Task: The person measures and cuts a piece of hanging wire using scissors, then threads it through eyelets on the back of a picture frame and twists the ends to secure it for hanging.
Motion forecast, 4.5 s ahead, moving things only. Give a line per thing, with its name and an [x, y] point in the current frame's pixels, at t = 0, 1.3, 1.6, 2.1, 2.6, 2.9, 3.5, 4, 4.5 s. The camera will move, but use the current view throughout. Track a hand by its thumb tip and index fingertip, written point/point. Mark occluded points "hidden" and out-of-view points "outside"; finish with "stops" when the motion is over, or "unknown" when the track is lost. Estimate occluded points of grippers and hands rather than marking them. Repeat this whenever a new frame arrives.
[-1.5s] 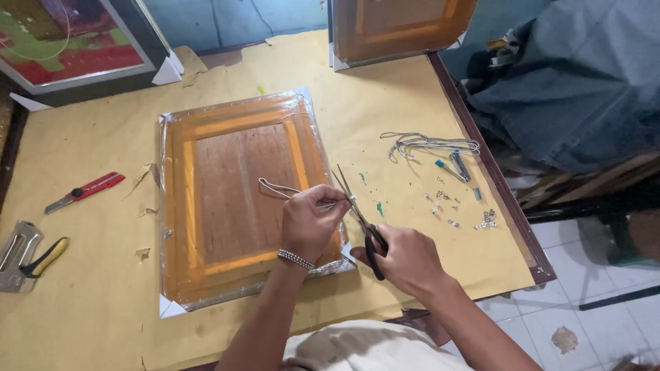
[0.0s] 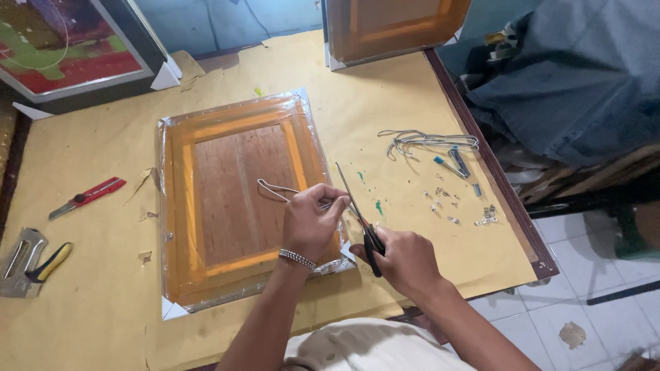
black-handled scissors: [363, 223] [408, 207] [405, 216] [408, 208] [404, 222] [410, 222] stops
left hand: [346, 200]/[347, 196] [353, 207]/[352, 201] [349, 196]/[347, 195] [340, 200]/[334, 196] [338, 200]/[336, 194] [342, 207]/[339, 198] [356, 209]/[357, 202] [364, 210]/[363, 202] [310, 235]/[311, 227]
right hand: [350, 248]/[384, 258] [399, 240]/[421, 235] [404, 240]/[428, 232] [414, 235]/[418, 231] [393, 251]/[395, 246] [357, 226]/[356, 217] [364, 211]/[363, 206] [368, 207]/[367, 201] [313, 225]/[313, 222]

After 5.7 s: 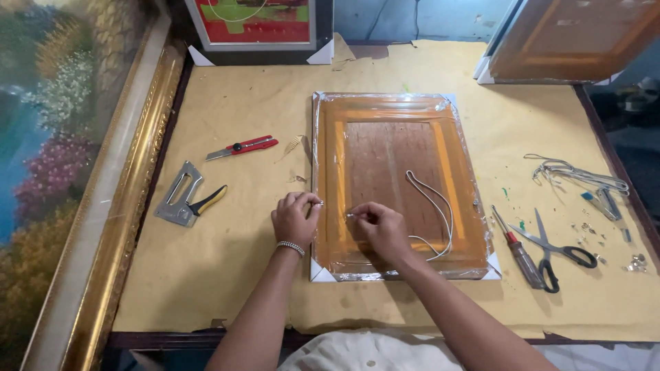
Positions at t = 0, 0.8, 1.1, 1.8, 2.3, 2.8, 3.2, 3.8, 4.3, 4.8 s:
white piece of hanging wire: [441, 214] [426, 216] [429, 218] stops
right hand: [358, 220]/[353, 213] [328, 206]/[329, 198] [325, 209]/[330, 196] [330, 210]/[335, 191] stops

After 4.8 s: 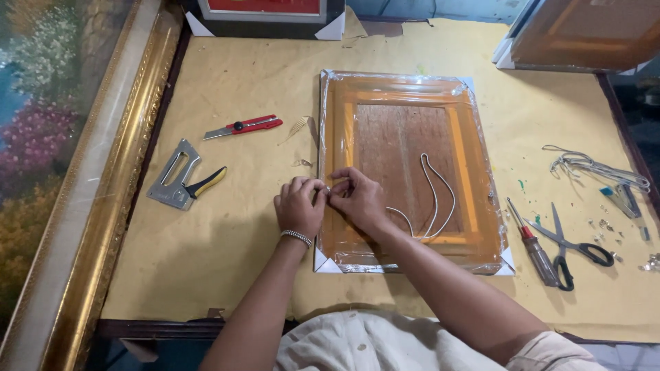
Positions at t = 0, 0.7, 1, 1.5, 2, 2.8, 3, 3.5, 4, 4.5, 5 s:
white piece of hanging wire: [442, 203] [442, 203] [443, 204] [444, 203] [444, 202] [411, 200] [357, 205] [357, 209] [395, 218] [402, 228] [408, 228]
left hand: [323, 193]/[322, 191] [324, 194]/[322, 192] [322, 196]/[323, 193] [323, 192]/[330, 181] [326, 190]/[326, 186] [290, 173]/[292, 168] [273, 182]/[276, 178] [285, 160]/[287, 158] [369, 198]/[361, 183] [390, 212]/[380, 198] [395, 222]/[389, 207]
right hand: [332, 196]/[334, 178] [329, 194]/[333, 180] [330, 194]/[334, 184] [331, 195]/[336, 187] [332, 195]/[335, 184] [335, 192]/[332, 184] [373, 197]/[368, 187] [421, 222]/[420, 211] [442, 239]/[443, 228] [436, 230]/[432, 230] [427, 221]/[414, 197]

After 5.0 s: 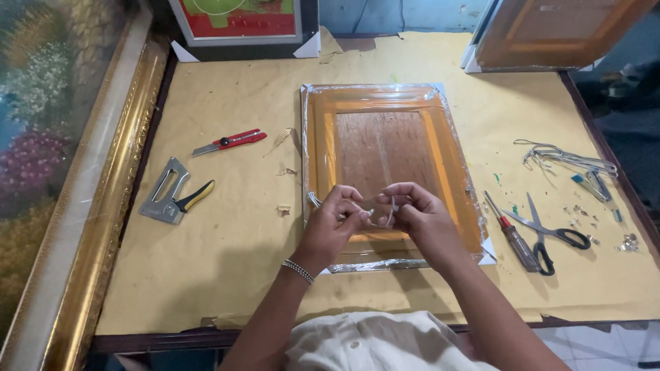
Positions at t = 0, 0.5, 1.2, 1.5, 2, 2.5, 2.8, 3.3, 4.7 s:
white piece of hanging wire: [379, 220] [368, 218] [372, 220] [367, 215] [366, 215] [367, 214] [356, 205] [340, 185] [380, 193]
left hand: [367, 215]/[360, 201] [357, 217]/[353, 198] [369, 218]/[369, 200] [364, 210]/[368, 196] [361, 211]/[362, 203] [359, 209]/[363, 205] [347, 204]/[351, 186] [306, 206]/[311, 185] [304, 209]/[314, 191]
right hand: [397, 211]/[384, 191] [368, 217]/[364, 194] [381, 214]/[368, 192] [380, 211]/[376, 178] [369, 213]/[366, 199] [369, 213]/[373, 229] [377, 205]/[377, 224] [391, 165]/[396, 183] [408, 174]/[401, 171]

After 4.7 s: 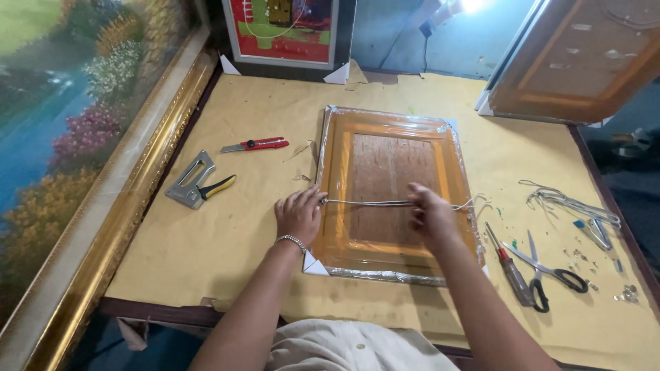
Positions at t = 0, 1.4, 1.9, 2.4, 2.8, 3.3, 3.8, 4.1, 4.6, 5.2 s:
white piece of hanging wire: [387, 203] [398, 198] [396, 199] [397, 198] [377, 205] [392, 218] [419, 226] [435, 232] [447, 231] [443, 224]
plastic-wrapped picture frame with orange tape: [393, 189] [393, 189] [393, 189] [393, 189] [393, 189] [393, 183] [401, 189] [412, 202] [434, 191] [418, 196]
left hand: [315, 210]/[326, 195] [323, 202]/[327, 200] [319, 198]/[325, 197] [320, 200]/[323, 200] [323, 200]/[324, 199] [325, 203]/[325, 200] [345, 218]/[344, 214] [398, 241]/[402, 222] [453, 261]/[449, 229] [516, 251]/[516, 227]
right hand: [414, 187]/[409, 185] [340, 199]/[335, 207] [341, 198]/[338, 206] [341, 197]/[338, 205] [397, 204]/[391, 213] [447, 230]/[445, 234] [493, 236]/[488, 238] [503, 241]/[499, 248] [509, 243]/[509, 253] [553, 242]/[545, 247]

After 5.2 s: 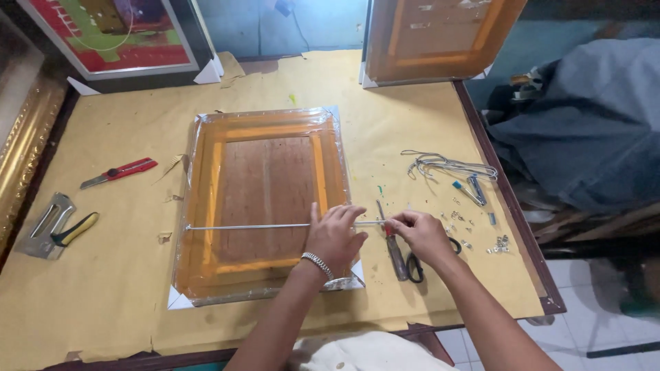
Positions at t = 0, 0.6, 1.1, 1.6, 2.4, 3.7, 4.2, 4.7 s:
white piece of hanging wire: [289, 226] [283, 244] [278, 242] [275, 241] [276, 241] [266, 238] stops
left hand: [365, 236]/[365, 211] [374, 236]/[370, 234] [361, 229]/[359, 227] [357, 233]/[355, 231] [361, 228]/[364, 220] [339, 221]/[338, 219] [340, 218]/[336, 216] [342, 216]/[338, 217]
right hand: [389, 223]/[387, 227] [380, 234]/[377, 231] [375, 225]/[369, 225] [369, 226]/[364, 230] [366, 227]/[366, 222] [357, 213]/[353, 210] [351, 215]/[347, 208] [350, 217]/[345, 211]

